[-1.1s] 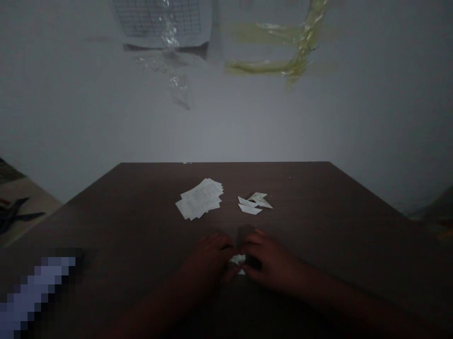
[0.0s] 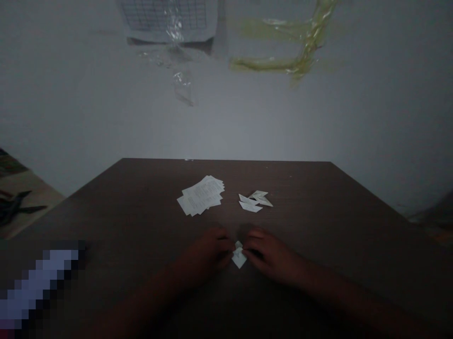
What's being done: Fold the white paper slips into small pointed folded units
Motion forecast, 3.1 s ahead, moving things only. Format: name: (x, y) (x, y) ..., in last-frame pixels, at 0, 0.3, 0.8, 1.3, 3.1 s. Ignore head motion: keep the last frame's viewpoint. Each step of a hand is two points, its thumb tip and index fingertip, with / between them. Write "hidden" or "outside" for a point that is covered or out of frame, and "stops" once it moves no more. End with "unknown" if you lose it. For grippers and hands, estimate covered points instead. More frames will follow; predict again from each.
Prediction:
white folded paper unit: (239, 255) (237, 244) (239, 242) (243, 247) (240, 251)
left hand: (228, 256)/(234, 259) (229, 242)/(235, 247) (231, 242)/(226, 245) (236, 243)/(223, 251) (240, 250)/(230, 255)
right hand: (242, 252)/(244, 259) (241, 245)/(242, 247) (242, 239)/(247, 242) (244, 238)/(253, 247) (239, 251)/(246, 260)

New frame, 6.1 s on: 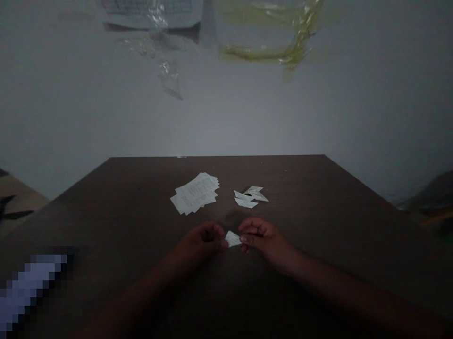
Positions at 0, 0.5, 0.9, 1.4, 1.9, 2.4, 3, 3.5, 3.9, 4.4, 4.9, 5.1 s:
white folded paper unit: (233, 239) (237, 240) (234, 240) (237, 234) (235, 240) (236, 241) (238, 237) (240, 242) (236, 244) (234, 242) (243, 253) (242, 250)
right hand: (234, 237)/(240, 233) (232, 249)/(239, 239) (234, 243)/(236, 231) (238, 236)/(241, 228) (232, 246)/(238, 242) (236, 242)/(230, 238) (240, 242)/(230, 232) (240, 245)/(237, 242) (239, 246)/(232, 245) (231, 249)/(232, 244) (241, 259)/(235, 262) (239, 253)/(233, 260)

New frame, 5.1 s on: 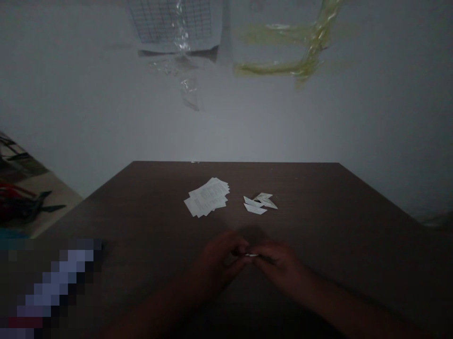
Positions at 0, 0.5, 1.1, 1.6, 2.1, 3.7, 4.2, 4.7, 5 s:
white folded paper unit: (251, 255) (246, 264) (248, 260) (246, 249) (245, 238) (246, 253) (247, 256) (246, 257) (247, 253)
left hand: (243, 259)/(247, 259) (241, 262)/(238, 276) (244, 259)/(243, 267) (238, 243)/(236, 250) (236, 237)/(231, 238) (242, 289)/(250, 277) (225, 285)/(243, 290) (226, 287)/(246, 280) (232, 299)/(248, 280)
right hand: (248, 258)/(242, 264) (245, 266)/(250, 277) (245, 257)/(248, 263) (247, 243)/(252, 252) (253, 233)/(257, 238) (247, 245)/(246, 248) (243, 271)/(242, 247) (250, 264)/(245, 253) (241, 296)/(239, 246)

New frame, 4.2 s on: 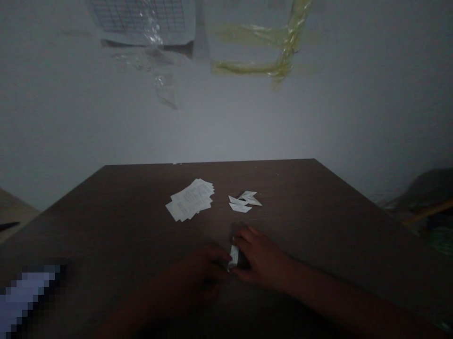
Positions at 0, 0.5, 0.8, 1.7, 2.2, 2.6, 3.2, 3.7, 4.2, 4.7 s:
white folded paper unit: (233, 257) (232, 259) (233, 254) (235, 231) (239, 209) stops
white printed paper slip: (190, 200) (190, 200) (190, 200) (190, 200) (193, 194) (199, 201) (208, 215) (219, 230) (221, 235) (223, 239)
left hand: (211, 291)/(230, 292) (213, 292)/(233, 282) (220, 304)/(236, 281) (197, 212)/(203, 209) (200, 193)/(197, 186) unknown
right hand: (231, 272)/(228, 248) (237, 265)/(231, 254) (230, 298)/(226, 248) (227, 260)/(227, 233) (228, 229)/(235, 214) (232, 227)/(236, 212) (234, 226)/(226, 212) (236, 225)/(226, 219) (231, 237)/(225, 236) (236, 237)/(230, 239)

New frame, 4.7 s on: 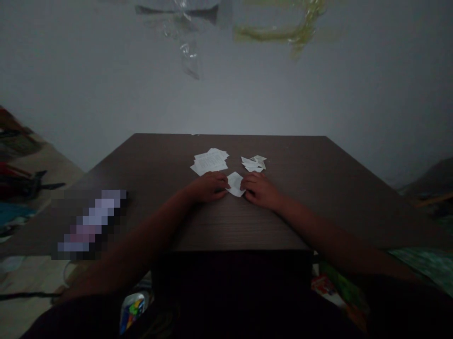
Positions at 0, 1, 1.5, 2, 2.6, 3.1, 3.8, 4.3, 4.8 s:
left hand: (225, 193)/(230, 191) (228, 203)/(235, 198) (223, 206)/(234, 203) (225, 210)/(235, 210) (222, 199)/(232, 201) (220, 201)/(233, 202) (216, 203)/(233, 202) (215, 201)/(235, 199) (216, 203)/(235, 197)
right hand: (245, 191)/(240, 192) (252, 180)/(248, 178) (249, 191)/(237, 184) (243, 196)/(237, 193) (243, 201)/(236, 197) (242, 215)/(233, 196) (238, 218)/(229, 195) (239, 211)/(230, 193) (241, 209)/(231, 197)

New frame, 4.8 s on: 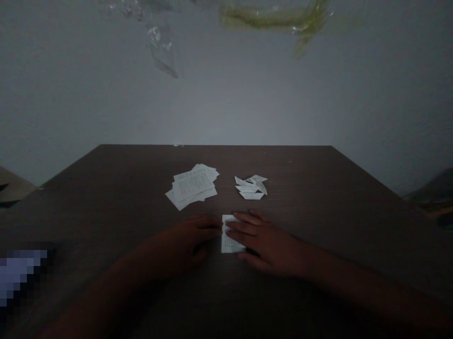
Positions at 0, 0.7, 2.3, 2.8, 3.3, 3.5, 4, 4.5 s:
left hand: (200, 250)/(227, 239) (213, 243)/(225, 244) (221, 246)/(223, 241) (215, 250)/(231, 242) (220, 253)/(230, 243) stops
right hand: (236, 259)/(222, 236) (238, 244)/(226, 239) (245, 221)/(243, 219) (242, 256)/(240, 259) (243, 233)/(241, 229) (242, 238)/(241, 228) (246, 230)/(248, 224) (247, 228)/(250, 223)

